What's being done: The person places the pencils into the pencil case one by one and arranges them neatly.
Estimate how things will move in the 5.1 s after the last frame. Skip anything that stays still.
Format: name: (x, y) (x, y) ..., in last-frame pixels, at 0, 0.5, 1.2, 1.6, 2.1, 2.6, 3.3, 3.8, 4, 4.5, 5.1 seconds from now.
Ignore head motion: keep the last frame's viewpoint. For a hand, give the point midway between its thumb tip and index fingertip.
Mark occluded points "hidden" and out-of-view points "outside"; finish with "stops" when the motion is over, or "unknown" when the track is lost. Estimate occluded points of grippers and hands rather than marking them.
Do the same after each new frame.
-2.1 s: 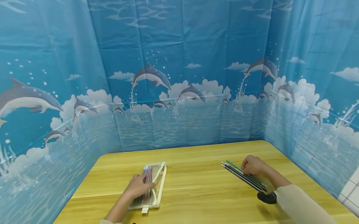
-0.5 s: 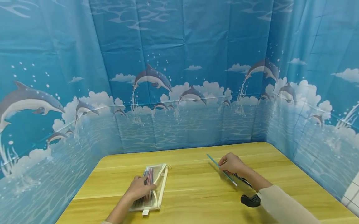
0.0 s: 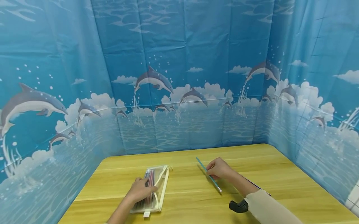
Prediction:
teal pencil: (209, 174) (195, 179) (182, 184) (176, 186) (162, 188) (156, 189) hidden hidden hidden hidden hidden
right hand: (212, 172) (198, 177) (184, 181) (179, 183) (166, 180) (162, 185) (166, 181) (175, 180) (179, 179) (196, 175) (219, 172)

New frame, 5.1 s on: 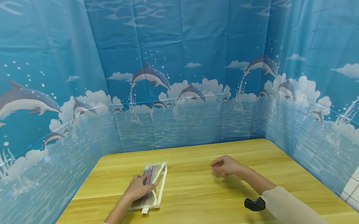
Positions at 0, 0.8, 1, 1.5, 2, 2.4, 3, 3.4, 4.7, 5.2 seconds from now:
dark pencil with white end: (247, 176) (247, 176) (247, 176) (249, 174) (249, 174) (246, 168) (237, 167) (224, 168) (192, 180) (177, 186)
right hand: (217, 168) (242, 166) (246, 168) (248, 170) (248, 170) (245, 165) (235, 164) (224, 165) (193, 176) (178, 182)

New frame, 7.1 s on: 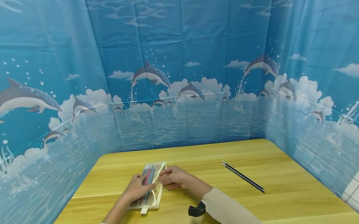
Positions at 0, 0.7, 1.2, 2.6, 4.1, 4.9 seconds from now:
dark pencil with white end: (243, 175) (243, 175) (243, 175) (243, 175) (241, 170) (221, 170)
right hand: (165, 178) (178, 176) (188, 172) (234, 163) (240, 165) (222, 165)

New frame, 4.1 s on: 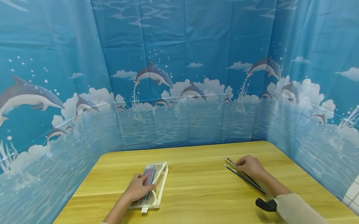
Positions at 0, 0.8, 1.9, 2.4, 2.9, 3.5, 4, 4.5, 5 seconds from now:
dark pencil with white end: (242, 172) (223, 171) (199, 180) (183, 184) (167, 188) (156, 188) hidden hidden hidden
right hand: (241, 167) (224, 166) (201, 174) (184, 178) (169, 178) (163, 177) (163, 179) (165, 177) (177, 173)

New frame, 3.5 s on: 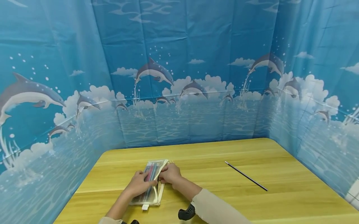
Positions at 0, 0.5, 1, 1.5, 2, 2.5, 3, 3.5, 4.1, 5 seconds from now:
right hand: (164, 174) (164, 176) (167, 174) (178, 170) (191, 164) (203, 160) (214, 159) (230, 161) (245, 166) (249, 172)

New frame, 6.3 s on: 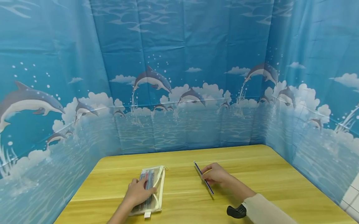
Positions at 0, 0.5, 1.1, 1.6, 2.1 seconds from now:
dark blue pencil with white end: (204, 177) (187, 183) (171, 188) (163, 189) hidden
right hand: (206, 176) (189, 180) (174, 185) (167, 182) unknown

